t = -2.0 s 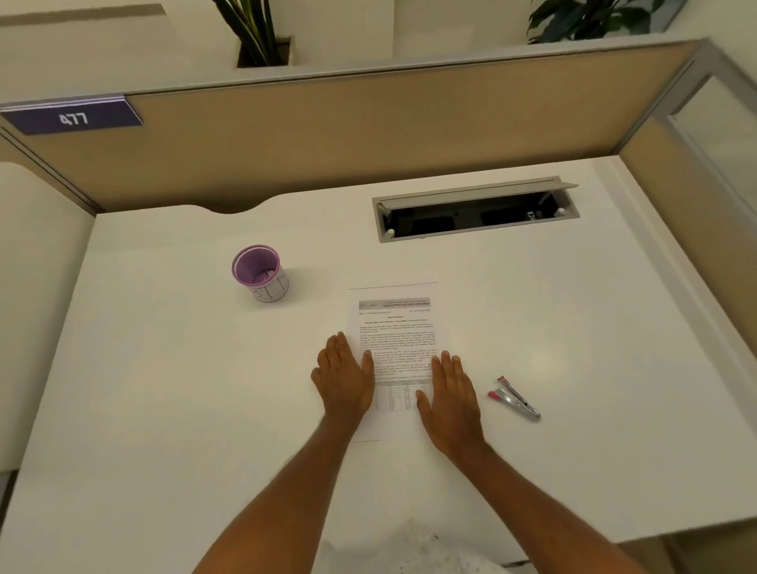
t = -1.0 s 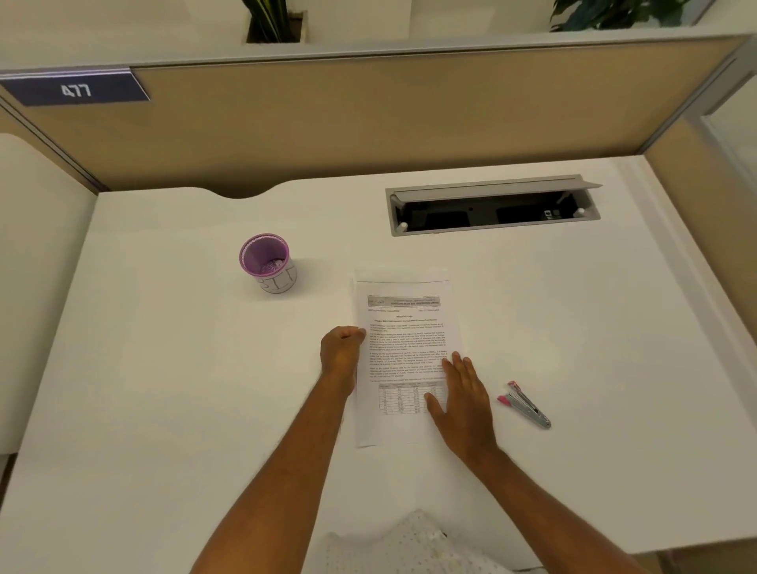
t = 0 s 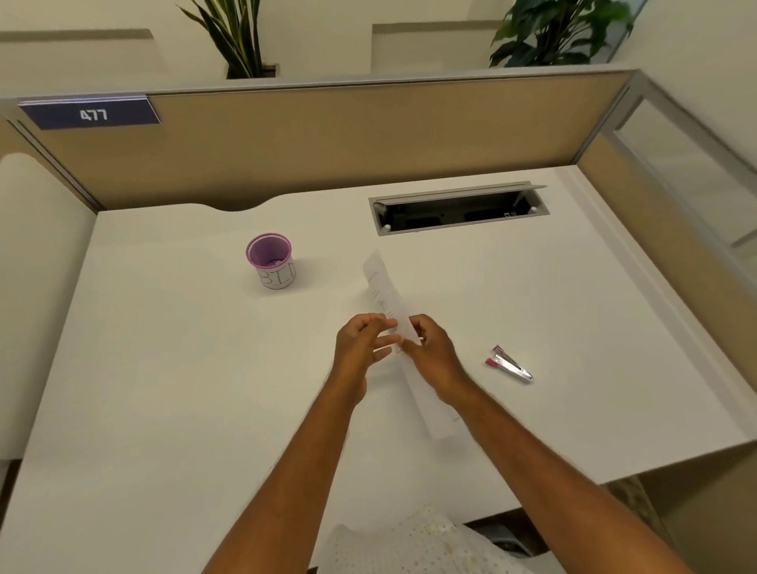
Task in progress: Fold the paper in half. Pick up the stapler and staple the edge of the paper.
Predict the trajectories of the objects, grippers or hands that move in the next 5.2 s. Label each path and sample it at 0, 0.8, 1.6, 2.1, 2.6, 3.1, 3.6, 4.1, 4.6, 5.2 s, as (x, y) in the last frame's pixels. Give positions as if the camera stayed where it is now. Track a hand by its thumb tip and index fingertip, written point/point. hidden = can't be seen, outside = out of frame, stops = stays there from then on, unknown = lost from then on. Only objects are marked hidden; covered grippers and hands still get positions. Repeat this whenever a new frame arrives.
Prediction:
printed paper sheets: (408, 353) (414, 372) (425, 387) (434, 392) (425, 395) (432, 399) (450, 393) (447, 394) (459, 378) (457, 374)
silver and pink stapler: (510, 365) (510, 365) (510, 365) (610, 391) (507, 353) (495, 326) (437, 349) (437, 360) (424, 355) (420, 353)
left hand: (384, 317)/(389, 320) (387, 316)/(360, 293) (395, 332)/(394, 330) (398, 334)/(396, 334) (400, 339)/(396, 339) (399, 343)/(394, 346) (395, 354)/(395, 349) (393, 353)/(396, 352) (398, 344)/(399, 348) (397, 341)/(399, 350)
right hand: (396, 335)/(401, 325) (435, 350)/(429, 340) (507, 368)/(510, 340) (563, 397)/(568, 363) (507, 354)/(506, 334) (484, 327)/(497, 309) (450, 345)/(423, 348) (424, 360)/(417, 347) (418, 353)/(419, 343) (414, 350)/(414, 341)

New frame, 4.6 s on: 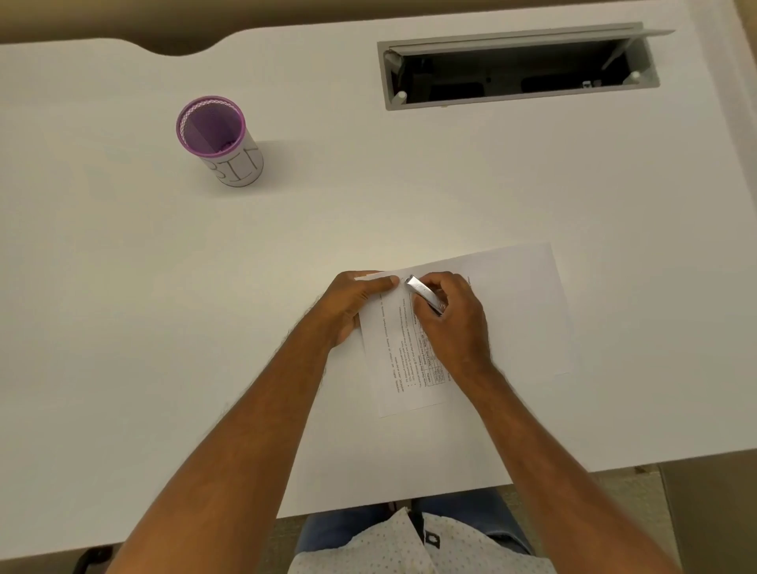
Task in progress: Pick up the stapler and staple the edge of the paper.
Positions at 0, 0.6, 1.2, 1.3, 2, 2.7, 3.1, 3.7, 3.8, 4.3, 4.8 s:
silver and pink stapler: (428, 297) (423, 292) (420, 293) (418, 294) (412, 300) (424, 291) (423, 290) (425, 284) (425, 282) (451, 245) (457, 231)
right hand: (420, 296)/(423, 282) (415, 291)/(417, 278) (412, 293)/(416, 279) (413, 296)/(414, 283) (406, 305)/(406, 290) (416, 290)/(418, 274) (414, 289)/(417, 273) (412, 277)/(414, 273) (410, 274)/(411, 274) (449, 247)/(444, 232) (471, 242)/(454, 222)

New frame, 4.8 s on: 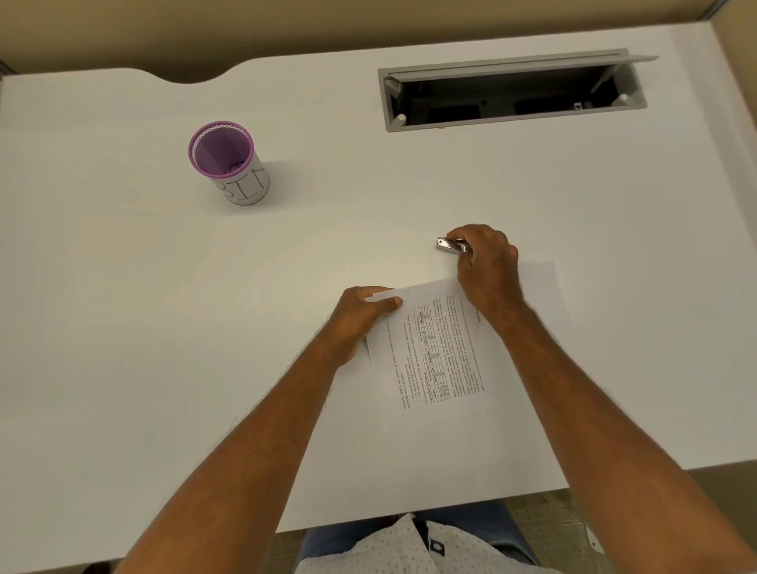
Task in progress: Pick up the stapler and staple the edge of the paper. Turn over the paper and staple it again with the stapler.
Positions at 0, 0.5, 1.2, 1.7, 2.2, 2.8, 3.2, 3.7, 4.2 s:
printed paper sheets: (471, 343) (479, 345) (473, 341) (421, 364) (424, 359) stops
silver and pink stapler: (457, 246) (471, 252) (464, 249) (460, 247) (480, 233) (390, 326) (384, 324) (382, 323) (384, 318)
left hand: (400, 300)/(403, 301) (424, 268)/(412, 250) (388, 292)/(405, 284) (355, 309)/(369, 310) (358, 309)/(370, 301) (353, 304)/(370, 304) (356, 306)/(373, 307) (355, 304)/(371, 304) (353, 300)/(373, 301)
right hand: (470, 257)/(453, 238) (481, 294)/(480, 282) (404, 367)/(418, 336) (473, 266)/(466, 235) (484, 253)/(486, 224) (379, 326)/(384, 316) (376, 323)/(382, 311) (373, 321)/(380, 311) (376, 313)/(382, 312)

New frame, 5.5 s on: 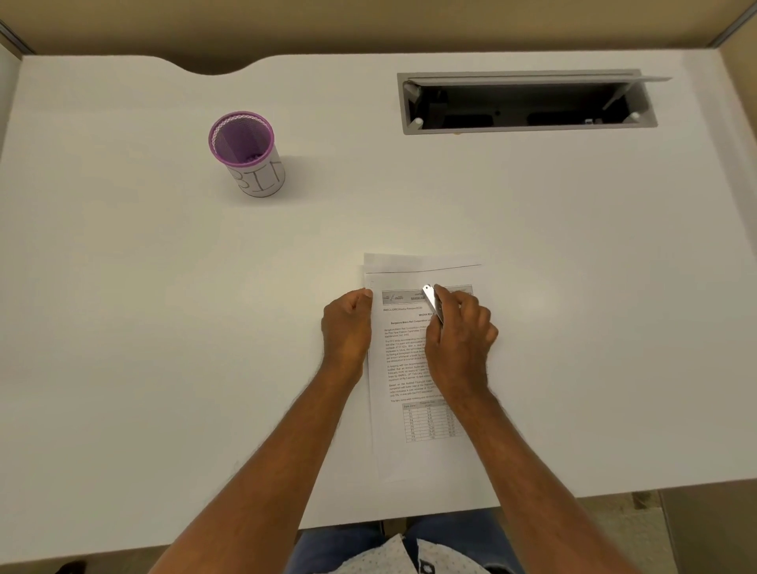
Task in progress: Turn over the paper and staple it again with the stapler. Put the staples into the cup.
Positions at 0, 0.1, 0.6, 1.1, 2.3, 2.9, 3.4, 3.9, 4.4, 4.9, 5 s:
small metal staple: hidden hidden hidden (365, 287) (370, 269) hidden hidden hidden (386, 258) (372, 242) (364, 229)
left hand: (362, 291)/(379, 302) (352, 296)/(359, 292) (372, 339)/(358, 311) (374, 340)/(358, 310) (372, 339)/(358, 308) (372, 340)/(359, 310) (373, 341)/(359, 309) (373, 341)/(359, 309) (375, 341)/(360, 309) (365, 324)/(352, 299) (343, 296)/(328, 270)
right hand: (439, 321)/(441, 292) (439, 320)/(441, 291) (380, 294)/(381, 282) (369, 285)/(371, 281) (375, 268)/(378, 265) (386, 249)/(392, 246) (392, 245)/(397, 249) (409, 237)/(404, 244) (396, 244)/(401, 244) (378, 239)/(383, 240) (367, 227)/(370, 225)

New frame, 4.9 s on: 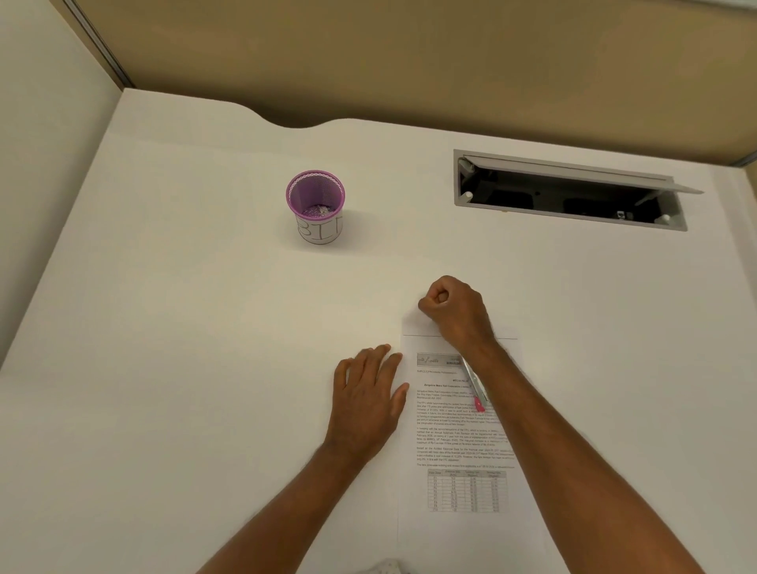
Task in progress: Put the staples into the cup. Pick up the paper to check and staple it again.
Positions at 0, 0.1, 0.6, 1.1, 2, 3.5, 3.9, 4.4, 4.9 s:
printed paper sheets: (465, 431) (465, 431) (465, 431) (465, 431) (465, 431) (461, 432) (466, 429) (516, 332) (518, 337)
silver and pink stapler: (475, 386) (475, 386) (475, 386) (475, 386) (476, 377) (585, 395) (585, 395) hidden hidden
small metal staple: (420, 305) (415, 293) (339, 186) hidden hidden hidden hidden hidden hidden
left hand: (402, 382)/(391, 355) (386, 353)/(374, 326) (344, 220)/(286, 188) (338, 213)/(291, 186) (436, 403)/(428, 365) (436, 404)/(429, 363) (439, 403)/(430, 360) (464, 263)/(478, 255) (473, 286)/(492, 277)
right hand: (426, 303)/(431, 305) (419, 291)/(422, 290) (343, 190)/(343, 184) (324, 195)/(326, 182) (470, 393)/(481, 373) (493, 391)/(527, 391) (509, 398)/(508, 393) (580, 335)/(580, 317) (571, 335)/(598, 320)

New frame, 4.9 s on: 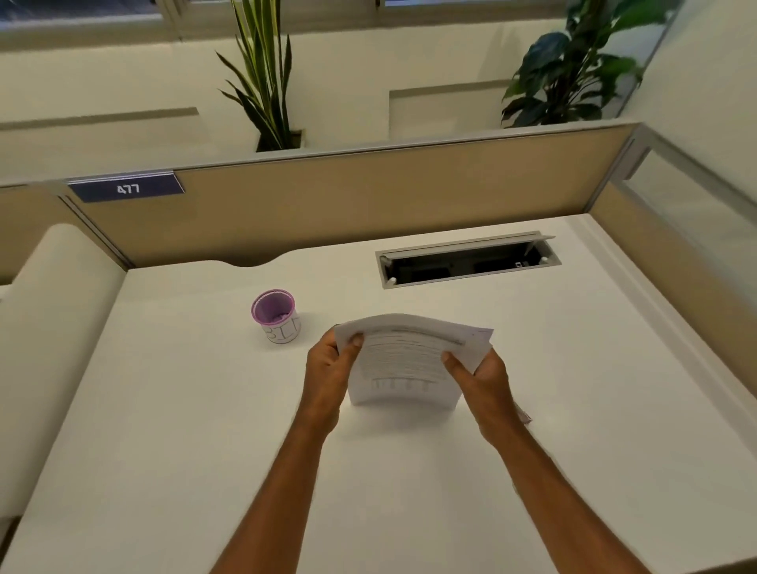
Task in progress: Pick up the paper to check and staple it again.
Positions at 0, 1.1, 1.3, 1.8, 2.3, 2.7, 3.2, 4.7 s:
printed paper sheets: (406, 359) (400, 386) (395, 401) (398, 393) (406, 390) (407, 393) (410, 390) (391, 358)
silver and pink stapler: hidden (499, 392) (507, 404) (485, 354) (417, 315) (414, 332) (415, 318) (510, 418)
left hand: (360, 331)/(368, 322) (353, 329)/(365, 340) (362, 344)/(368, 358) (367, 339)/(376, 353) (386, 336)/(396, 342) (389, 340)/(393, 344) (382, 353)/(390, 355) (346, 333)/(353, 331)
right hand: (444, 349)/(455, 334) (486, 399)/(495, 375) (502, 430)/(519, 410) (469, 351)/(482, 334) (405, 329)/(406, 297) (400, 338)/(403, 320) (407, 324)/(411, 303) (446, 371)/(447, 353)

